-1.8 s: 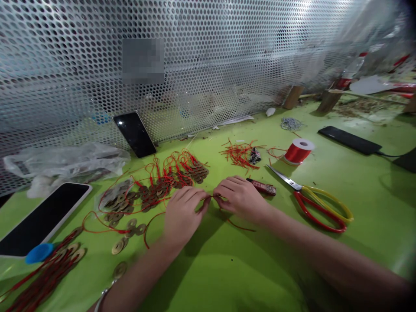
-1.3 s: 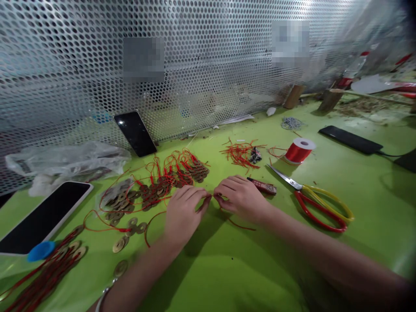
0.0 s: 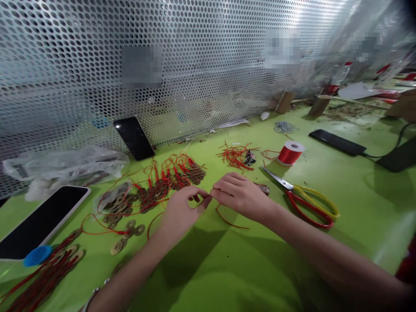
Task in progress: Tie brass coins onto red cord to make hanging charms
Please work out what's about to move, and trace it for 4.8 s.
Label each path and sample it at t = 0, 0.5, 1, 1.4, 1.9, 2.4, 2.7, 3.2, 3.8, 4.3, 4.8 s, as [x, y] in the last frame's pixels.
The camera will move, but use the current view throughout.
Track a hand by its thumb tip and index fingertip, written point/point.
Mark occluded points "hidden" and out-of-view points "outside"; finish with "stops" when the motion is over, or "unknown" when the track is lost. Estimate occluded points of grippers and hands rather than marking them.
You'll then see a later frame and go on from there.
scissors with red and yellow handles: [302, 196] [293, 190] [305, 194] [246, 201] [242, 192] [262, 200] [261, 199] [255, 199] [239, 210] [229, 227] [235, 214]
looped red cord: [208, 196] [207, 196] [199, 196] [216, 211] [218, 209] [221, 207] [219, 208] [213, 202] [195, 199] [184, 190] [187, 191]
left hand: [210, 199]/[211, 199] [209, 193]/[208, 196] [201, 194]/[202, 196] [214, 209]/[210, 206] [200, 208]/[210, 192] [219, 217]/[220, 211] [218, 216]/[221, 215] [210, 207]/[212, 203] [190, 196]/[189, 195] [180, 194]/[180, 195] [183, 196]/[186, 197]
right hand: [217, 195]/[213, 196] [284, 183]/[285, 175] [300, 193]/[300, 189] [222, 231]/[237, 202] [216, 220]/[232, 201] [224, 210]/[231, 208] [221, 214]/[231, 209] [219, 215]/[228, 200] [225, 228]/[230, 216] [211, 259]/[215, 236] [215, 236]/[226, 221]

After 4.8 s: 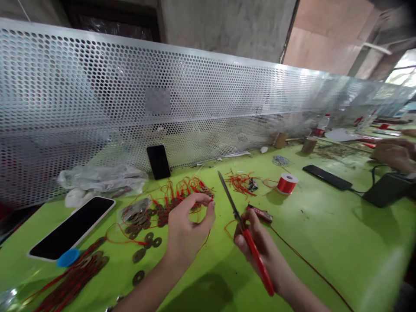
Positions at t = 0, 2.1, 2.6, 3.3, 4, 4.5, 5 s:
scissors with red and yellow handles: [243, 229] [305, 217] stops
red lighter: [261, 214] [250, 188] [250, 186] [219, 225] [218, 232] [220, 242] [221, 252]
looped red cord: [213, 199] [185, 247] [188, 251] [192, 249] [196, 247] [183, 242] [185, 242]
left hand: [210, 203]/[211, 204] [186, 256]/[183, 246] [191, 253]/[194, 248] [192, 251]/[195, 250] [193, 250]/[195, 250] [183, 245]/[181, 246] [184, 246]/[182, 247]
right hand: [231, 236]/[237, 229] [251, 197]/[247, 191] [247, 190]/[247, 188] [206, 237]/[211, 229] [205, 246]/[210, 238] [214, 218]/[213, 243] [213, 233]/[220, 252]

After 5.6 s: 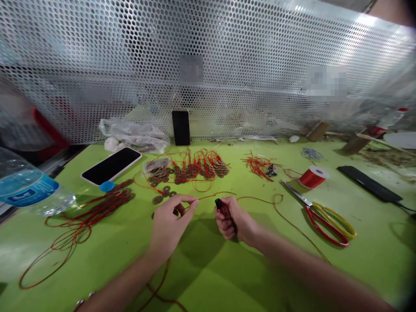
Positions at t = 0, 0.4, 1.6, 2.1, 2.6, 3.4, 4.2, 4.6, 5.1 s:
red lighter: [226, 214] [227, 214] [235, 211] [233, 210] [241, 206] [241, 206] [240, 207] stops
looped red cord: [198, 200] [196, 199] [194, 196] [192, 197] [192, 202] [192, 205] [210, 212] [223, 213] [221, 212]
left hand: [197, 203]/[195, 205] [195, 202]/[193, 203] [193, 199]/[192, 200] [192, 199]/[190, 200] [193, 204]/[190, 206] [193, 207]/[191, 209] [215, 211]/[214, 213] [234, 209]/[233, 211] [233, 208]/[232, 211]
right hand: [219, 202]/[224, 217] [221, 199]/[225, 217] [237, 216]/[224, 216] [238, 218]/[230, 210] [236, 206]/[238, 215] [238, 208]/[239, 215] [241, 204]/[237, 216] [242, 211]/[235, 218] [237, 211]/[231, 218]

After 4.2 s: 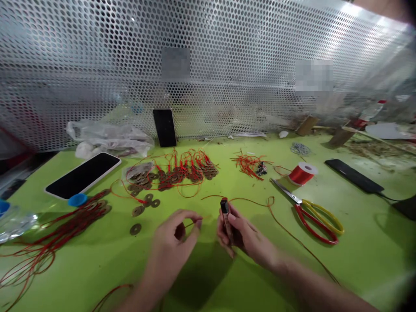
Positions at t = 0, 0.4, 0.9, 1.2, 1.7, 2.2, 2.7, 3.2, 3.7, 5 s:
red lighter: [226, 218] [226, 219] [223, 218] [223, 218] [228, 219] [228, 222] [230, 226] [230, 229] [229, 229] [233, 228]
looped red cord: [195, 224] [208, 225] [206, 224] [205, 225] [206, 211] [197, 209] [198, 212] [200, 214] stops
left hand: [199, 222]/[200, 224] [219, 220]/[219, 221] [219, 219]/[219, 221] [217, 220]/[217, 224] [208, 213]/[208, 213] [195, 211]/[196, 210] [199, 213]/[198, 212] [201, 215]/[199, 215] stops
right hand: [227, 214]/[223, 227] [227, 223]/[221, 228] [223, 223]/[218, 228] [223, 223]/[216, 223] [224, 216]/[222, 215] [226, 215]/[223, 208] [230, 202]/[230, 233] [226, 213]/[229, 235] [226, 214]/[228, 236] [227, 210]/[233, 236]

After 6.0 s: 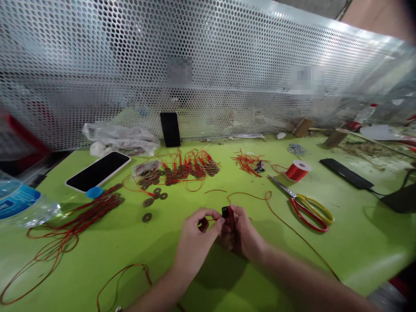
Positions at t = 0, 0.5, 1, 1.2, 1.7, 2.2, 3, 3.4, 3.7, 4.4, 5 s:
red lighter: [229, 219] [231, 219] [233, 221] [232, 222] [229, 223] [233, 222] [234, 211] [230, 213] stops
looped red cord: [212, 220] [213, 221] [214, 224] [213, 223] [212, 224] [215, 226] [200, 196] [197, 196] [199, 197] [204, 201] [204, 201]
left hand: [221, 220]/[221, 222] [222, 220]/[222, 222] [223, 225]/[227, 225] [222, 223]/[225, 225] [219, 224]/[222, 224] [224, 225]/[229, 226] [202, 198]/[199, 196] [198, 195]/[194, 194] [199, 196]/[196, 196] [202, 201]/[202, 201] [202, 201]/[202, 201]
right hand: [227, 205]/[230, 229] [229, 203]/[233, 232] [233, 203]/[236, 235] [232, 204]/[233, 235] [228, 207]/[230, 232] [232, 206]/[238, 238] [229, 197]/[235, 217] [224, 203]/[231, 218] stops

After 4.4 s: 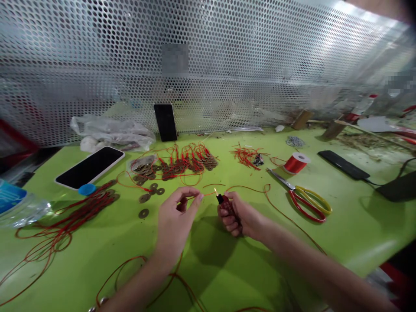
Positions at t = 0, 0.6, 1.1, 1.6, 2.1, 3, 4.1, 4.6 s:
red lighter: [228, 208] [227, 208] [228, 208] [228, 208] [235, 204] [253, 177] stops
looped red cord: [202, 196] [202, 196] [202, 195] [202, 195] [197, 193] [178, 201] [195, 188] [195, 189]
long red cord strand: [239, 185] [239, 185] [239, 185] [239, 185] [239, 185] [224, 189] [210, 187] [210, 186]
left hand: [200, 195]/[200, 195] [200, 195]/[199, 195] [199, 196]/[199, 195] [200, 194]/[197, 194] [196, 192]/[192, 192] [178, 199]/[171, 202] [195, 188]/[193, 189] [195, 189]/[194, 191]
right hand: [220, 200]/[228, 213] [222, 198]/[228, 213] [221, 199]/[229, 214] [221, 199]/[228, 214] [231, 184]/[232, 210] [220, 184]/[216, 184] [211, 185]/[211, 187] [210, 186]/[211, 188]

